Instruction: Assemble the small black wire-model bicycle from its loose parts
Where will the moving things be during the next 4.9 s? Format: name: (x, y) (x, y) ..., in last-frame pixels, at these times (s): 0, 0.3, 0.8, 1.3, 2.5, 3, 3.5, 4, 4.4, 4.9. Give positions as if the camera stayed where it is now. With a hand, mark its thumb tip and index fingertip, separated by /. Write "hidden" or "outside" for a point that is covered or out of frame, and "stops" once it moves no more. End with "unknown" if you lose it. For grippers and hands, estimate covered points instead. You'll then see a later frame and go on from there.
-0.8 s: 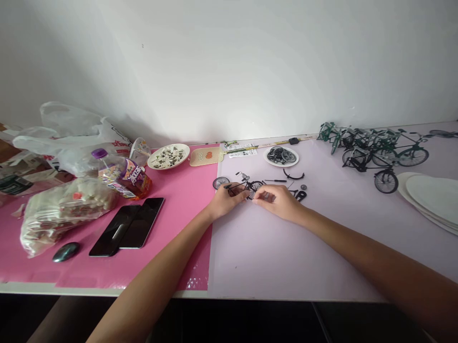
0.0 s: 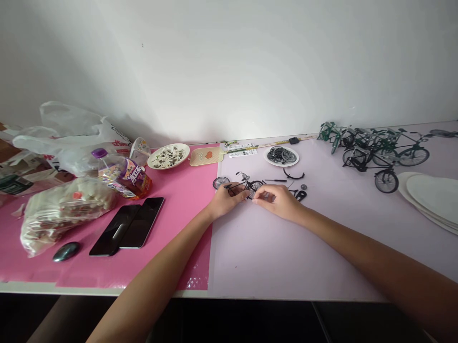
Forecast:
right hand: (255, 201)/(255, 201) (255, 201)/(255, 202) (255, 201)/(256, 201) (255, 201)/(256, 201) (256, 201)/(256, 202) (255, 201)/(256, 202) (255, 201)/(256, 201) (255, 202)/(256, 202) (255, 201)/(256, 201) (261, 189)/(261, 192)

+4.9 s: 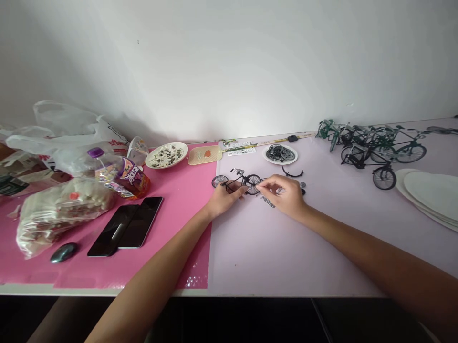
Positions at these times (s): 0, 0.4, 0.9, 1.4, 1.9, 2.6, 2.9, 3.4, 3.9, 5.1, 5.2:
right hand: (260, 187)/(260, 190) (260, 187)/(260, 190) (262, 185)/(261, 188) (272, 176)/(272, 175) (268, 178)/(270, 178) (265, 180)/(268, 179) (264, 181)/(267, 180) (258, 187)/(256, 188) stops

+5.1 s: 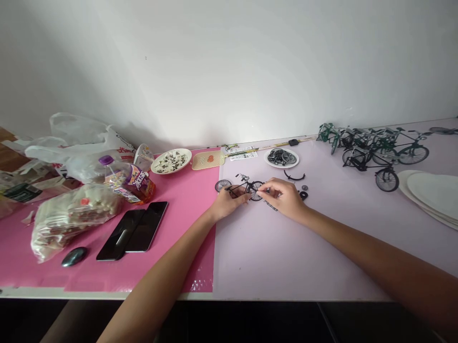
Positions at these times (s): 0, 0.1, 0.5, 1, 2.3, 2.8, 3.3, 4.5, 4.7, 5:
right hand: (260, 192)/(260, 194) (259, 192)/(260, 194) (259, 192)/(259, 195) (258, 194)/(259, 197) (258, 196)/(259, 198) (258, 198)/(258, 199) (258, 198)/(258, 199) stops

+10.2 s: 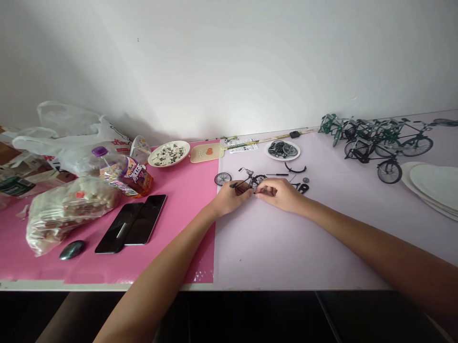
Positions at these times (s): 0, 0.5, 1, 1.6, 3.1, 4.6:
right hand: (258, 195)/(258, 195) (257, 195)/(259, 195) (258, 195)/(258, 195) (257, 195)/(258, 194) (263, 180)/(260, 182) (268, 176)/(266, 177)

